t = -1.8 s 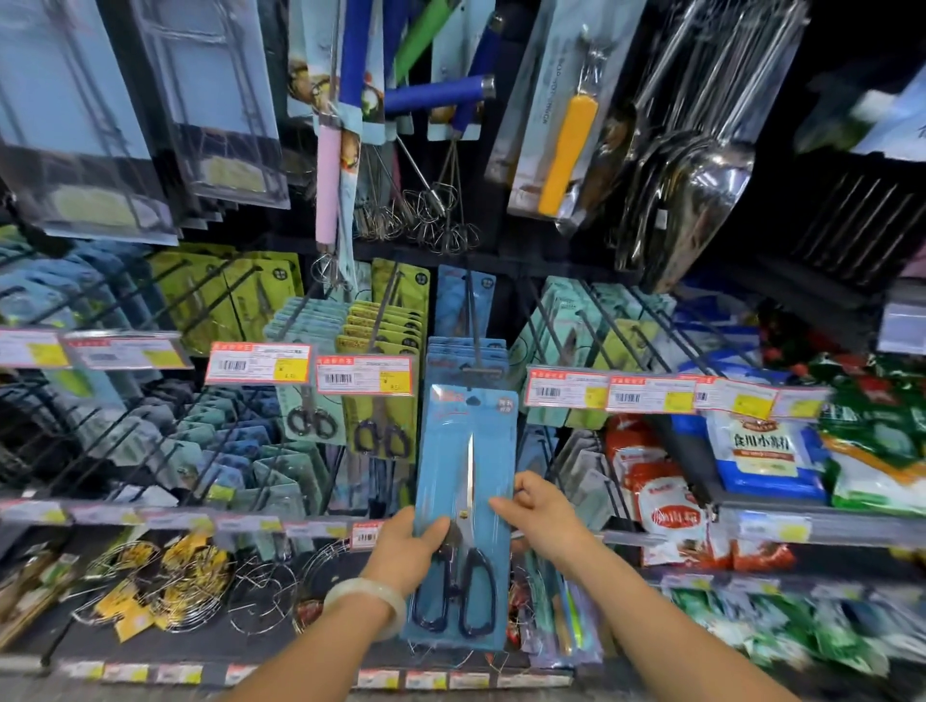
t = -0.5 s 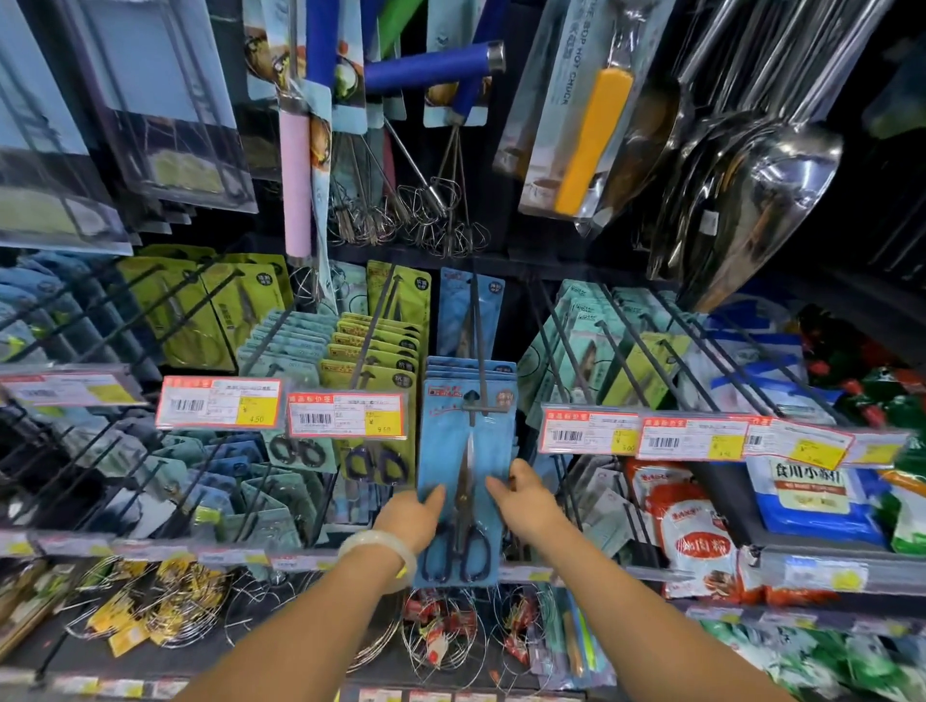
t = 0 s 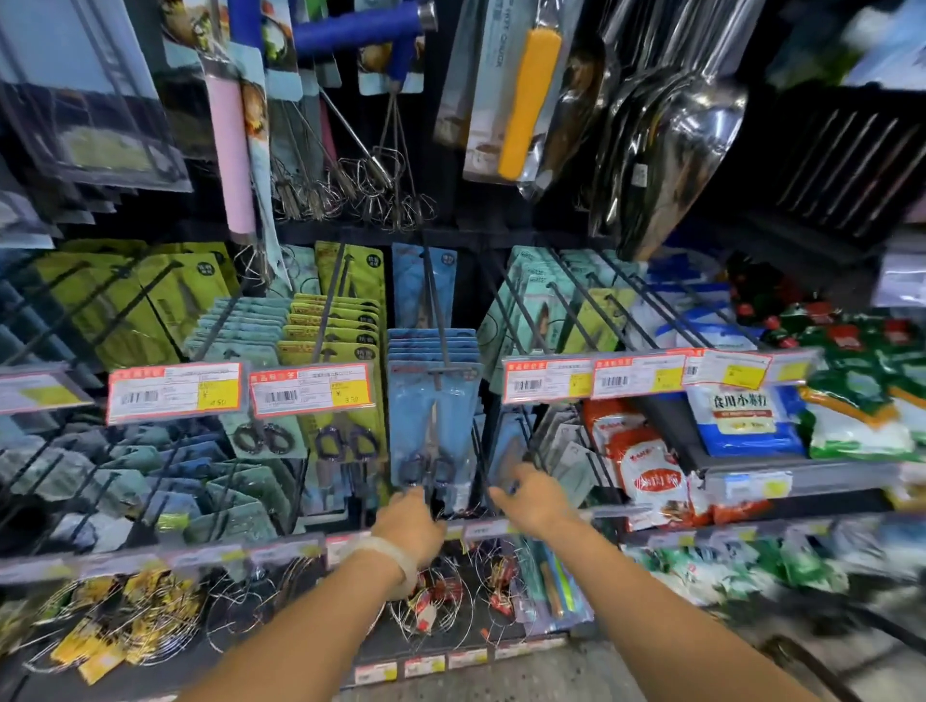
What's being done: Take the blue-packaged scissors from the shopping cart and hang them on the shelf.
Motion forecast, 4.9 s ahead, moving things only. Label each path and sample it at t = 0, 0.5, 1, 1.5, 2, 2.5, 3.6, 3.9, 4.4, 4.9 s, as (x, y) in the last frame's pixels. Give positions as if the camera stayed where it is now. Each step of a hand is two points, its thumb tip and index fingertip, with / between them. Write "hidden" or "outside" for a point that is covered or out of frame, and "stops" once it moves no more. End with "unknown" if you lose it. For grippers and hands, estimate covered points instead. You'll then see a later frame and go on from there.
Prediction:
left hand: (444, 516)/(424, 487) (702, 623)/(710, 557) outside outside outside outside outside outside outside outside
right hand: (489, 485)/(509, 468) (728, 674)/(755, 632) outside outside outside outside outside outside outside outside

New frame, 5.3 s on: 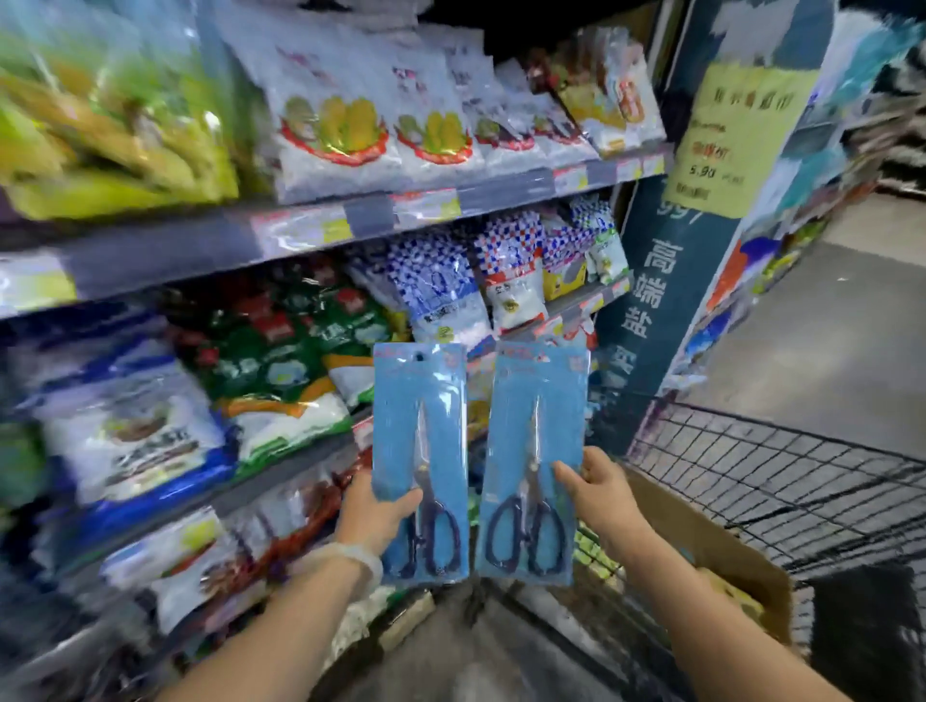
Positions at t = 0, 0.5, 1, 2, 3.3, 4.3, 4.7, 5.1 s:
blue-packaged scissors with dark handles: (421, 463) outside hidden outside outside outside outside outside
blue-packaged scissors with dark handles: (534, 462) outside outside outside outside hidden hidden hidden
left hand: (421, 496)/(413, 486) outside unknown
right hand: (556, 463)/(553, 456) outside outside outside outside outside outside outside

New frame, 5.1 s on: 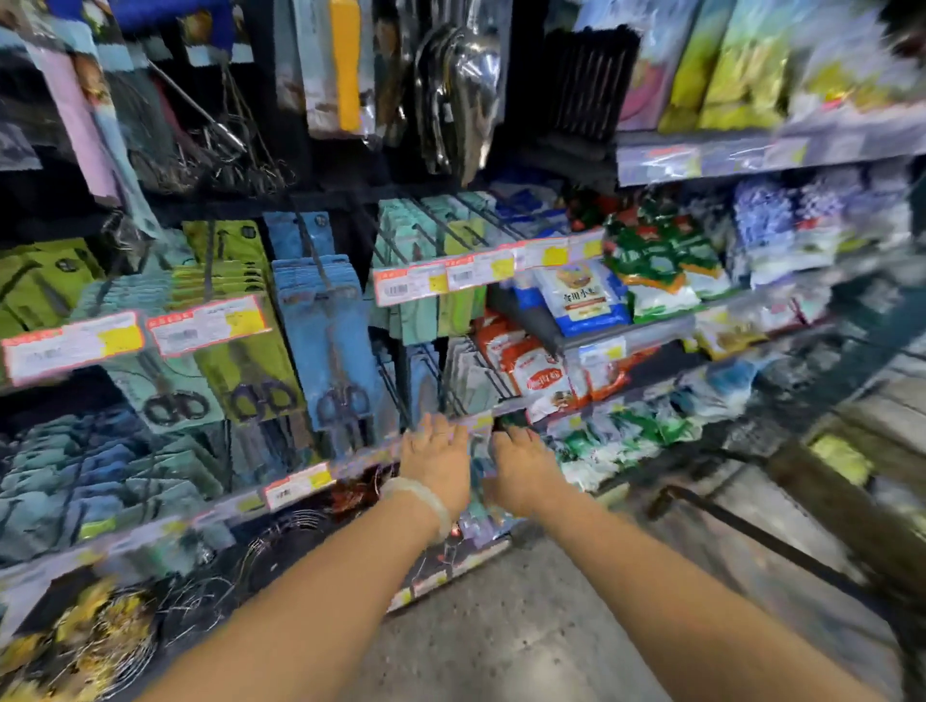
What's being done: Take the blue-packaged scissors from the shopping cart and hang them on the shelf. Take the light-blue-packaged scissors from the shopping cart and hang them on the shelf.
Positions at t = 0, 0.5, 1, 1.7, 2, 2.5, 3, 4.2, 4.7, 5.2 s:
light-blue-packaged scissors with pale handles: hidden (902, 510) (902, 510) (902, 510) (902, 510) (902, 510) (907, 500) (880, 455) (896, 381) (746, 395)
left hand: (453, 468)/(456, 410) (779, 502)/(788, 451) outside outside outside (903, 490)/(890, 488) (913, 493)/(893, 489) (883, 454)/(869, 450) (899, 391)/(901, 381) (778, 412)/(744, 404)
right hand: (484, 471)/(497, 432) (834, 537)/(844, 500) outside outside outside outside (907, 506)/outside (915, 509)/(916, 517) (923, 425)/(912, 418) (816, 402)/(818, 402)

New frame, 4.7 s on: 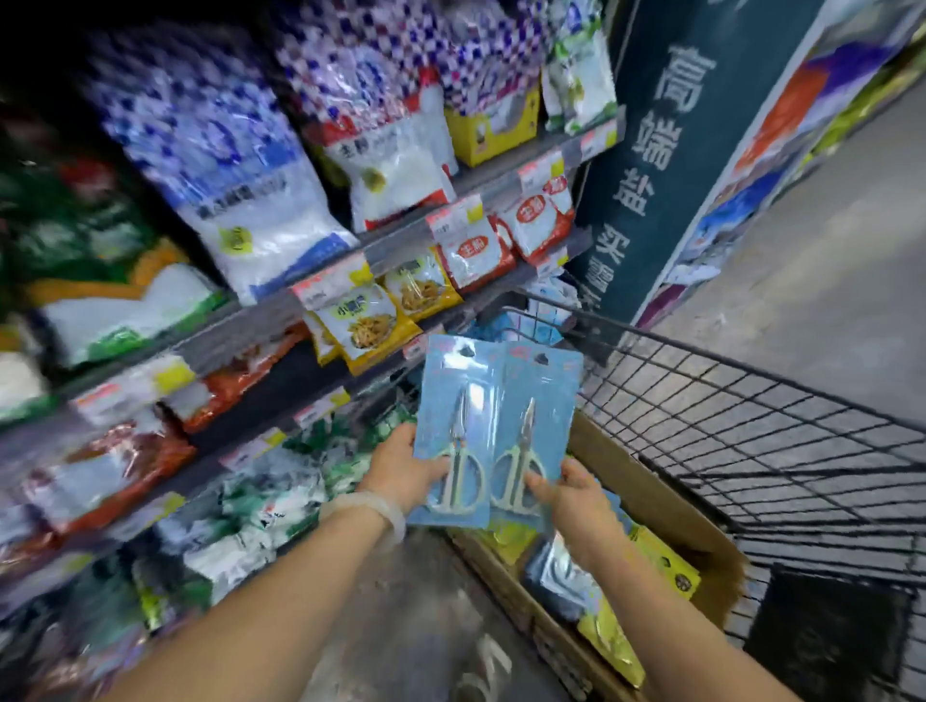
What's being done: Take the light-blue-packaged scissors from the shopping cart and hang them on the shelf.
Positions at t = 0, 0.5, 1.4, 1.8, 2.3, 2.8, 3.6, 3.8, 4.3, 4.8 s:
light-blue-packaged scissors with pale handles: (459, 431) outside hidden hidden hidden outside outside outside outside outside
left hand: (455, 457)/(449, 441) outside unknown
right hand: (524, 480)/(524, 459) outside outside outside outside outside outside outside outside outside

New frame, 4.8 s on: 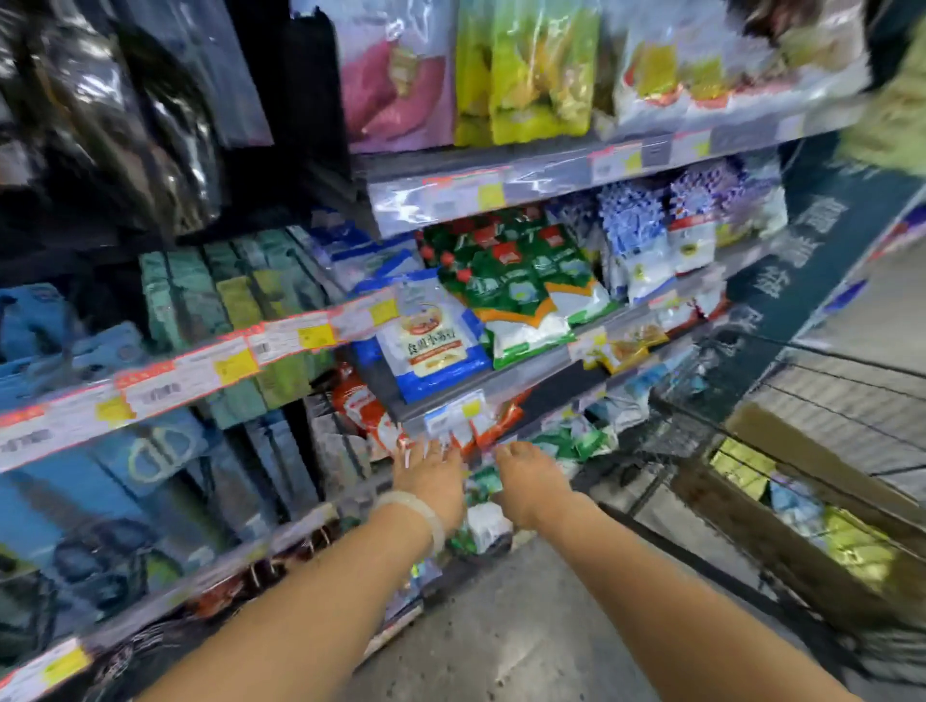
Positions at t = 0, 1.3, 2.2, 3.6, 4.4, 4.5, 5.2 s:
light-blue-packaged scissors with pale handles: (797, 510) (797, 510) (806, 511) (754, 450) (767, 395) (758, 393) (481, 596)
light-blue-packaged scissors with pale handles: hidden hidden hidden (828, 470) (882, 390) (864, 391) (569, 499)
left hand: (451, 488)/(450, 436) (860, 419)/(851, 408) (789, 499)/(771, 492) (754, 455)/(740, 453) (777, 402)/(754, 397) (767, 402)/(758, 396) (505, 616)/(478, 633)
right hand: (493, 486)/(498, 448) (915, 449)/outside (807, 517)/(817, 530) (802, 501)/(811, 513) (853, 423)/(842, 416) (837, 419)/(824, 409) (582, 529)/(560, 512)

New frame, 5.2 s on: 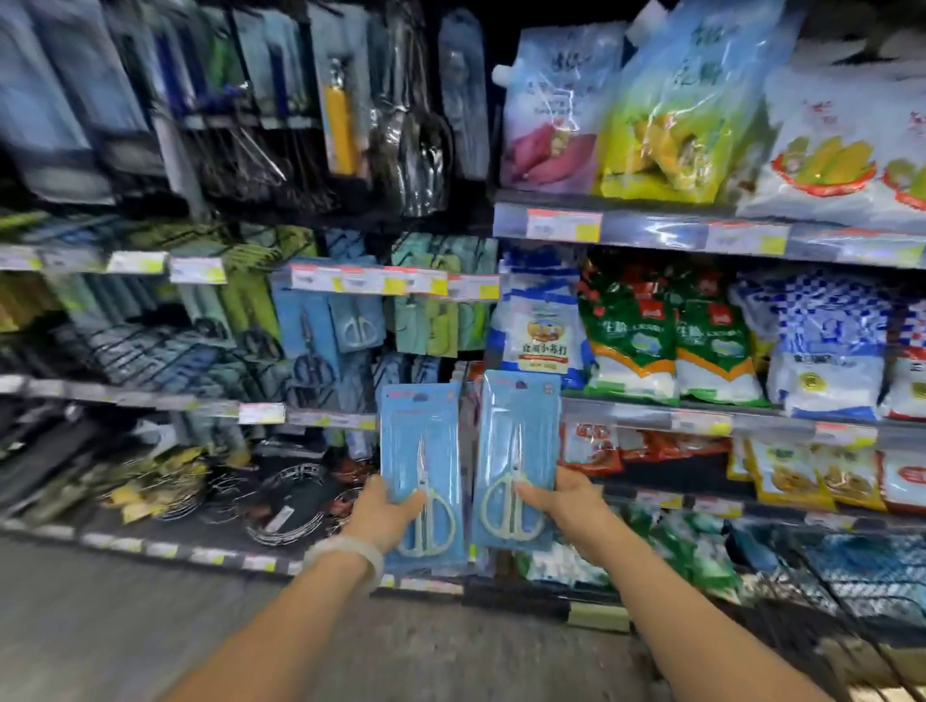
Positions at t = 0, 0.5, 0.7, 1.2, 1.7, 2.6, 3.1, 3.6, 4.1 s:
light-blue-packaged scissors with pale handles: (422, 476) (224, 486) (217, 458) (241, 379) (265, 355) (325, 342) (333, 332) (338, 331) (351, 299)
light-blue-packaged scissors with pale handles: (517, 460) (304, 455) (305, 426) (329, 343) (336, 334) (348, 277) (348, 277) (348, 277) hidden
left hand: (424, 490)/(406, 491) (226, 493)/(206, 502) (220, 471)/(192, 483) (242, 384)/(225, 393) (262, 359)/(254, 366) (318, 352)/(312, 351) (323, 337)/(317, 341) (328, 336)/(322, 337) (335, 364)/(327, 371)
right hand: (515, 488)/(512, 474) (305, 486)/(306, 470) (300, 449)/(308, 437) (325, 355)/(334, 347) (333, 352)/(340, 348) (331, 359)/(333, 351) (339, 344)/(340, 335) (345, 344)/(345, 335) (364, 361)/(367, 363)

